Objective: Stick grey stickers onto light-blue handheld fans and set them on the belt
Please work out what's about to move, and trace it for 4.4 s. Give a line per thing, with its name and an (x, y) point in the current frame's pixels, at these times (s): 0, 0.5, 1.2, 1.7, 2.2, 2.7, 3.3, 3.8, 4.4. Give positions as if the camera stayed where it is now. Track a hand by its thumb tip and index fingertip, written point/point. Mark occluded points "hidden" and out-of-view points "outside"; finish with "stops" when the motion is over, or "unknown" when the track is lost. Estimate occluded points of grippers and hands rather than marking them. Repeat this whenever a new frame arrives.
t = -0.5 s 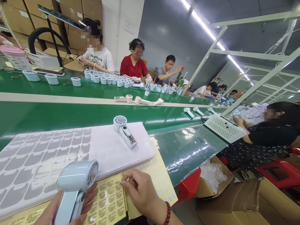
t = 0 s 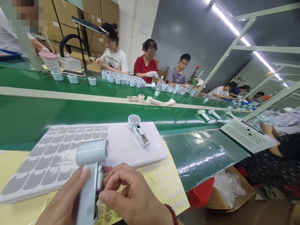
light-blue handheld fan: hidden (80, 168) (81, 162) (75, 141) (74, 104) (78, 108) stops
light-blue handheld fan: (138, 130) (138, 130) (138, 130) (138, 130) (138, 130) (138, 130) (120, 99) (37, 166) (54, 174)
small oval label: (99, 202) (86, 193) (87, 188) (84, 167) hidden hidden hidden hidden hidden
grey sticker: hidden hidden hidden hidden hidden hidden hidden (97, 145) (45, 208)
right hand: (93, 204)/(107, 196) (83, 194)/(91, 193) (86, 181)/(96, 181) (84, 164)/(76, 165) (105, 140)/(108, 124) (103, 131)/(105, 120) (102, 123)/(106, 119) (92, 138)/(106, 125) (50, 205)/(79, 161)

